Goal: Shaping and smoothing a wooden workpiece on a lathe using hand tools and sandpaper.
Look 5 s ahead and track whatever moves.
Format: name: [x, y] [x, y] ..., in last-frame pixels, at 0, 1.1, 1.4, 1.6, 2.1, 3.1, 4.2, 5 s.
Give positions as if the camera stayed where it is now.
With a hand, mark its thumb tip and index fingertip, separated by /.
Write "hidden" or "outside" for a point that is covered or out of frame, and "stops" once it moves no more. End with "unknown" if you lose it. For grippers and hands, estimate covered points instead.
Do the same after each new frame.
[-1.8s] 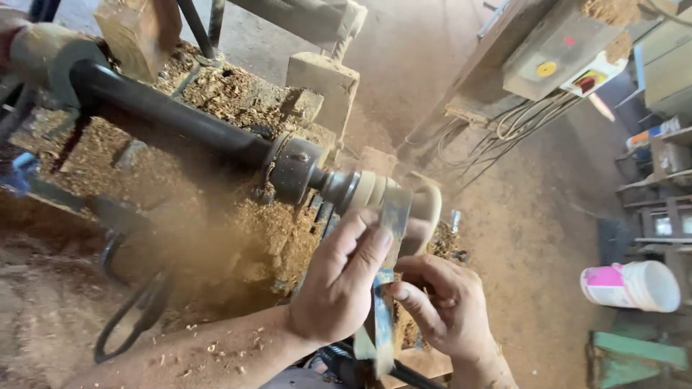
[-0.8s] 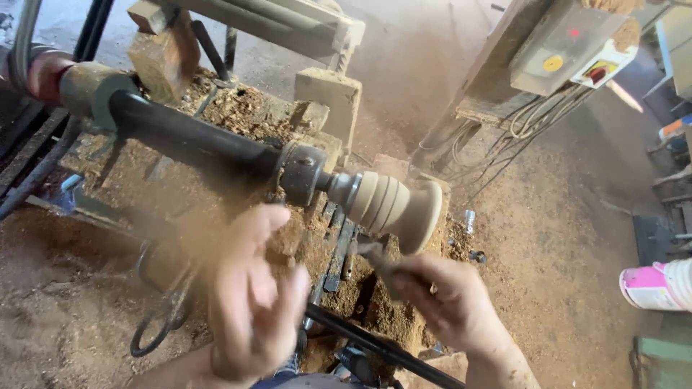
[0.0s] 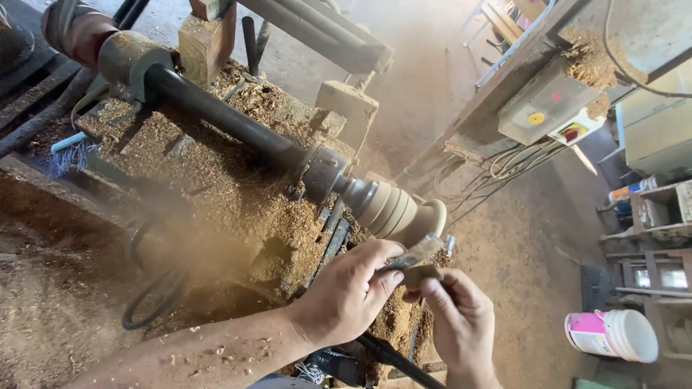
thin metal scraper blade with blue paint: [415, 259] [422, 273] [421, 287] [401, 298] [372, 323] [370, 300] [421, 269] [434, 248]
left hand: [397, 276]/[402, 262] [397, 284]/[411, 266] [416, 307]/[417, 287] [390, 306]/[392, 304] [357, 292]/[363, 275] [381, 267]/[393, 253] [409, 276]/[418, 259] [406, 264]/[429, 242]
right hand: [425, 287]/[417, 276] [429, 291]/[429, 267] [447, 284]/[442, 276] [438, 307]/[433, 313] [382, 351]/[381, 367] [344, 377]/[356, 376] [429, 265]/[438, 272] [442, 241]/[448, 249]

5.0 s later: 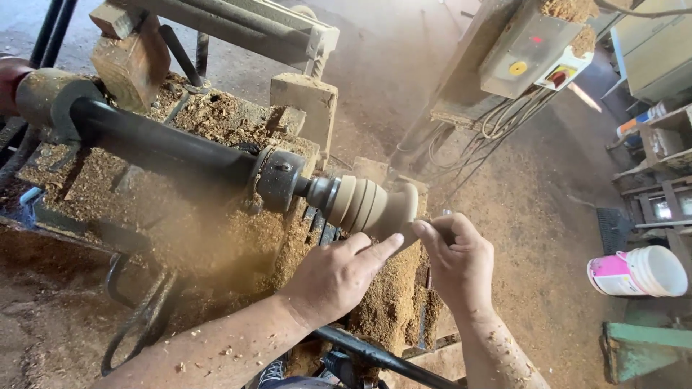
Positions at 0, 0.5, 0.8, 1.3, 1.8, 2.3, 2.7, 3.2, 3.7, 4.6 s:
thin metal scraper blade with blue paint: [408, 238] [398, 232] [406, 232] [402, 232] [391, 229] [392, 228] [400, 232] [394, 226] stops
left hand: [380, 261]/[399, 234] [363, 253]/[389, 233] [372, 254]/[391, 228] [373, 270]/[386, 233] [351, 273]/[384, 228] [354, 270]/[385, 230] [355, 265]/[384, 236] [363, 271]/[378, 228] [363, 263]/[377, 220] [353, 265]/[382, 223]
right hand: [417, 228]/[426, 234] [395, 229]/[414, 243] [404, 231]/[425, 241] [414, 220]/[432, 229] [405, 216]/[422, 232] [406, 216]/[425, 231] [419, 217]/[435, 236] [416, 223]/[428, 217] [405, 221]/[425, 217] [401, 221]/[416, 233]

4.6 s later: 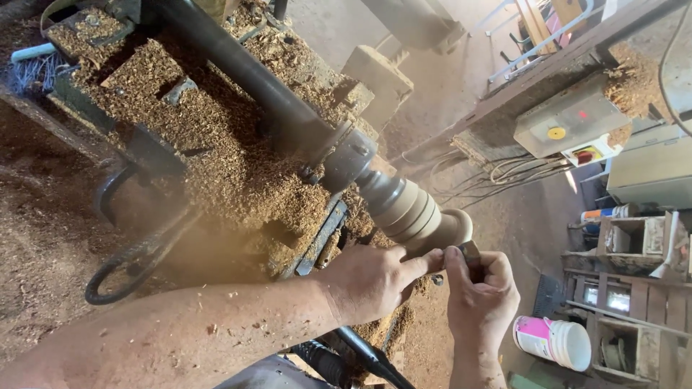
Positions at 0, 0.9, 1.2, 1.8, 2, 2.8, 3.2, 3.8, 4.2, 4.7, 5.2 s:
thin metal scraper blade with blue paint: [448, 257] [449, 256] [456, 262] [464, 265] [461, 263] [463, 270] [460, 274] [460, 265] [456, 255] [458, 280] [462, 294]
left hand: [400, 281]/[445, 252] [401, 286]/[445, 251] [411, 286]/[450, 257] [427, 281]/[463, 267] [433, 289]/[466, 267] [424, 294]/[467, 283] [422, 298]/[464, 288] [420, 296]/[461, 277] [408, 295]/[452, 264] [420, 295]/[460, 284] [453, 334]/[455, 327]
right hand: [454, 252]/[464, 269] [454, 254]/[468, 278] [464, 257]/[470, 279] [461, 265]/[459, 268] [457, 264]/[458, 275] [464, 274]/[464, 283] [462, 278]/[457, 279] [454, 265]/[471, 292] [451, 263]/[453, 273] [460, 278]/[451, 281] [467, 294]/[467, 293]

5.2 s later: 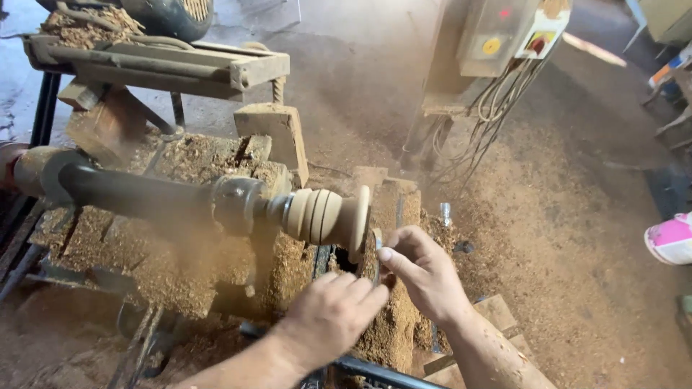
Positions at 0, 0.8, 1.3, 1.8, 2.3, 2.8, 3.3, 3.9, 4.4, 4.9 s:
thin metal scraper blade with blue paint: [377, 257] [364, 276] [360, 275] [361, 275] [408, 309] [455, 350] [404, 323] [372, 273] [359, 273] [361, 272]
left hand: [380, 298]/[385, 290] [382, 348]/[368, 353] [378, 348]/[368, 357] [367, 331]/[359, 339] [373, 336]/[357, 352] [377, 346]/[358, 357] [423, 332]/[393, 348] [375, 287]/[375, 310] [354, 288]/[360, 305] [357, 288]/[363, 307]
right hand: [383, 255]/[386, 253] [364, 292]/[368, 253] [361, 280]/[365, 245] [358, 291]/[365, 255] [405, 319]/[403, 293] [457, 353]/[446, 346] [412, 328]/[406, 320] [381, 266]/[384, 250] [366, 265]/[373, 248] [365, 262]/[375, 246]

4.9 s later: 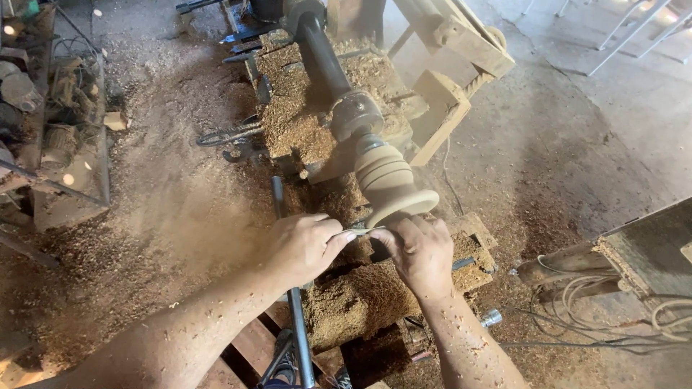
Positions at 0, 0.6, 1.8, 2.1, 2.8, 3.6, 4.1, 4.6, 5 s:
left hand: [346, 231]/[335, 248] [337, 221]/[327, 237] [346, 227]/[342, 233] [346, 226]/[338, 234] [349, 234]/[340, 237] [342, 222]/[334, 231] [348, 235]/[341, 241] [340, 218]/[333, 229] [344, 226]/[336, 234]

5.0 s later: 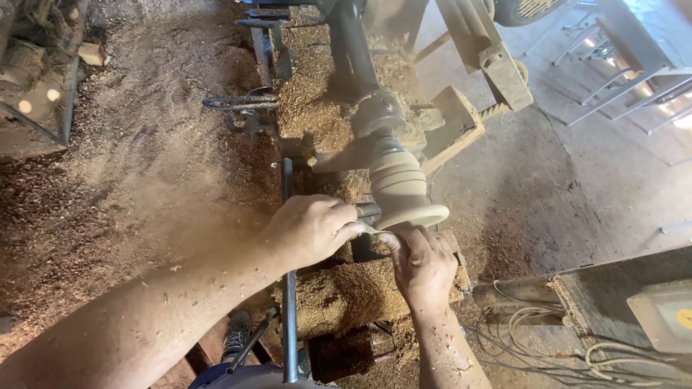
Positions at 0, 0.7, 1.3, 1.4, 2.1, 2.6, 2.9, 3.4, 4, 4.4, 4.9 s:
thin metal scraper blade with blue paint: [370, 229] [366, 223] [375, 237] [382, 245] [340, 272] [381, 298] [377, 252] [376, 239] [374, 238] stops
left hand: [359, 224]/[349, 229] [357, 210]/[341, 213] [360, 225]/[352, 212] [364, 236]/[346, 225] [348, 243]/[350, 258] [375, 292]/[375, 301] [364, 266]/[363, 263] [361, 254]/[358, 260] [355, 239]/[356, 244] [354, 238]/[358, 241] [353, 234]/[356, 236]
right hand: [383, 236]/[400, 242] [373, 237]/[385, 246] [394, 261]/[392, 278] [397, 268]/[390, 286] [334, 304]/[334, 285] [389, 308]/[389, 288] [393, 250]/[392, 248] [386, 236]/[392, 232] [384, 238]/[390, 239] stops

